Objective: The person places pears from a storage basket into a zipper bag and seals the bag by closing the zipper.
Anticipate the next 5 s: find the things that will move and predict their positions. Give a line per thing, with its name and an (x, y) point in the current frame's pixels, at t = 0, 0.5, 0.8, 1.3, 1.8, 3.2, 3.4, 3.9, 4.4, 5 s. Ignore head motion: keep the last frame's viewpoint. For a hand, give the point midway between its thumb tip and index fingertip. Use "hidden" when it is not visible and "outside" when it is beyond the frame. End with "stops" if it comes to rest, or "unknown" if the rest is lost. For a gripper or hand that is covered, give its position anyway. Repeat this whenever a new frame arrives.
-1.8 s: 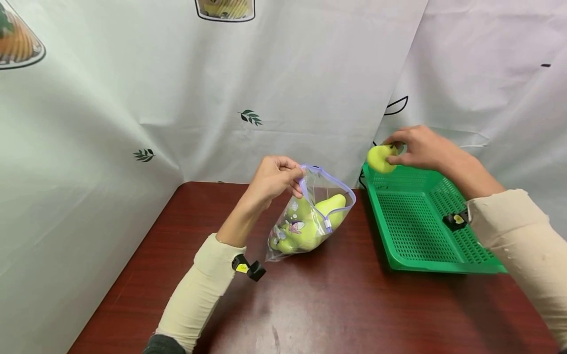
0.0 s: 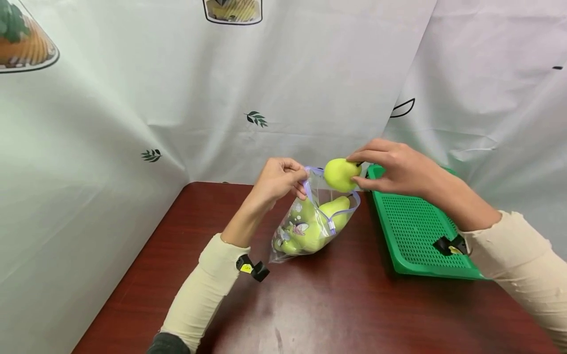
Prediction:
yellow-green pear: (342, 175) (329, 189) (323, 193) (319, 194) hidden hidden hidden hidden hidden hidden
left hand: (306, 175) (306, 175) (306, 175) (304, 175) (302, 175) (308, 171) (310, 169) (325, 168) (326, 175) (317, 167)
right hand: (350, 172) (335, 189) (329, 195) (325, 205) (331, 201) (325, 245) (327, 246) (328, 249) (327, 247) (334, 241)

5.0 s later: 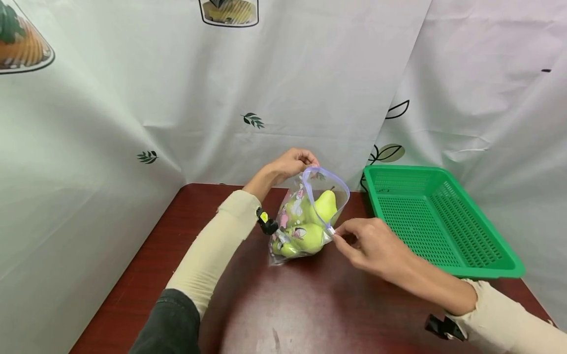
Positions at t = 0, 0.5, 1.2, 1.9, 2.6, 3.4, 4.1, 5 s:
left hand: (314, 168) (294, 157) (271, 159) (252, 170) (258, 166) (360, 183) (358, 189) (342, 188)
right hand: (331, 241) (349, 218) (367, 193) (372, 186) (369, 188) (366, 189) (364, 190) (369, 194)

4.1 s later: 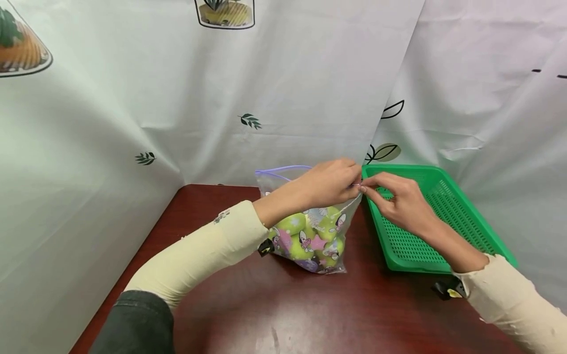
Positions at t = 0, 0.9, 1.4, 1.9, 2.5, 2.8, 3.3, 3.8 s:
left hand: (354, 189) (338, 188) (312, 183) (292, 184) (259, 190) (253, 193) (260, 184) (272, 169)
right hand: (359, 189) (365, 193) (369, 192) (374, 193) (383, 193) (385, 194) (376, 189) (369, 177)

